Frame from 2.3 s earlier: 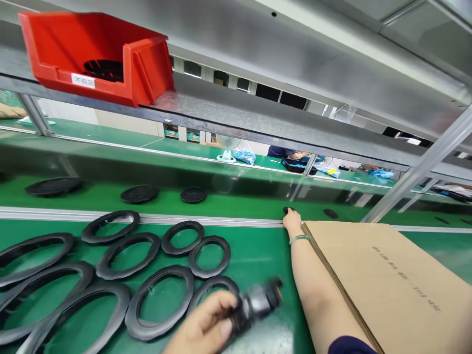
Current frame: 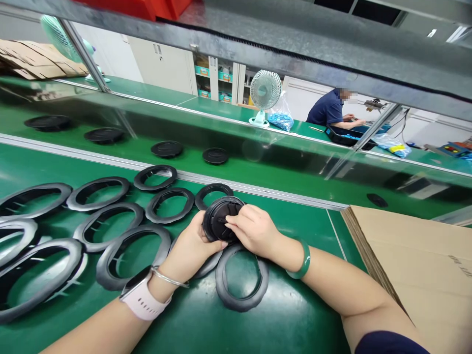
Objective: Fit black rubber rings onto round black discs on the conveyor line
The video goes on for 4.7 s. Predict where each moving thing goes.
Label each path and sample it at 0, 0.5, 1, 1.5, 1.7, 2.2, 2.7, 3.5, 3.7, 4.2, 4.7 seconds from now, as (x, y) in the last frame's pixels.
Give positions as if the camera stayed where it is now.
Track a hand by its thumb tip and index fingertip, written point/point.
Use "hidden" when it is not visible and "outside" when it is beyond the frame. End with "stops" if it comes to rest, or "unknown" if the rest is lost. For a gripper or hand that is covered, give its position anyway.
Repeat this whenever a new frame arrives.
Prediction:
black rubber ring: (224, 220) (225, 221) (226, 222) (226, 223) (226, 222) (227, 220) (226, 228) (230, 219) (280, 171) (287, 172) (283, 172)
round black disc: (226, 221) (227, 222) (226, 223) (227, 224) (226, 223) (227, 221) (226, 228) (230, 220) (280, 171) (287, 172) (283, 172)
left hand: (229, 243)/(218, 216) (229, 241)/(218, 218) (229, 242)/(219, 219) (228, 242)/(217, 222) (228, 241)/(218, 221) (230, 242)/(218, 220) (232, 241)/(218, 219) (222, 226)/(217, 217) (220, 223)/(215, 212) (211, 210)/(208, 194) (205, 205)/(206, 203)
right hand: (229, 224)/(227, 223) (232, 226)/(226, 224) (230, 226)/(228, 224) (230, 225)/(228, 226) (230, 225)/(225, 220) (232, 223)/(221, 214) (234, 213)/(237, 208) (230, 218)/(236, 203) (274, 181)/(278, 171) (276, 184)/(281, 174) (278, 186)/(282, 174)

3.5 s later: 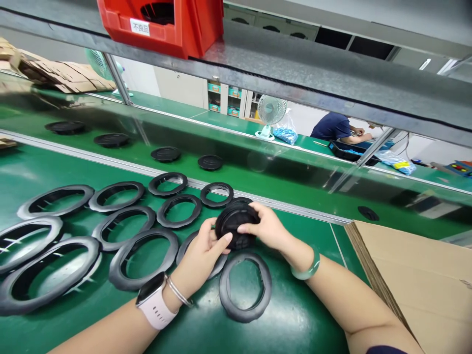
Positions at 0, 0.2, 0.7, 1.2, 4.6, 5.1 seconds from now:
black rubber ring: (237, 226) (281, 183) (327, 185) (279, 180) stops
round black disc: (237, 227) (281, 183) (327, 185) (279, 180) stops
black rubber ring: (217, 195) (217, 195) (217, 195) (223, 197) hidden (230, 231)
left hand: (230, 232)/(224, 223) (228, 229)/(223, 219) (219, 217)/(216, 202) (216, 212)/(216, 210) unknown
right hand: (238, 225)/(243, 211) (279, 191)/(283, 182) (281, 195)/(286, 185) (282, 197)/(287, 185) unknown

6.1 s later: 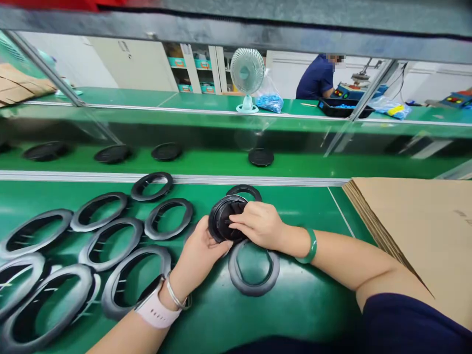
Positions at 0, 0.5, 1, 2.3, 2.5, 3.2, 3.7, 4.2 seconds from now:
black rubber ring: (229, 220) (232, 221) (232, 222) (229, 228) (229, 230) (299, 164) stops
round black disc: (231, 221) (233, 222) (233, 223) (229, 228) (229, 230) (299, 164) stops
left hand: (235, 241)/(223, 221) (235, 241)/(223, 222) (235, 241)/(223, 225) (223, 229)/(217, 220) (223, 229)/(218, 222) (250, 264)/(258, 250) (239, 254)/(248, 247) (262, 316)/(271, 278)
right hand: (233, 224)/(231, 220) (233, 226)/(232, 223) (230, 226)/(233, 225) (227, 228)/(230, 209) (226, 234)/(229, 211) (268, 180)/(270, 168) (266, 180)/(267, 172) (266, 180)/(266, 171)

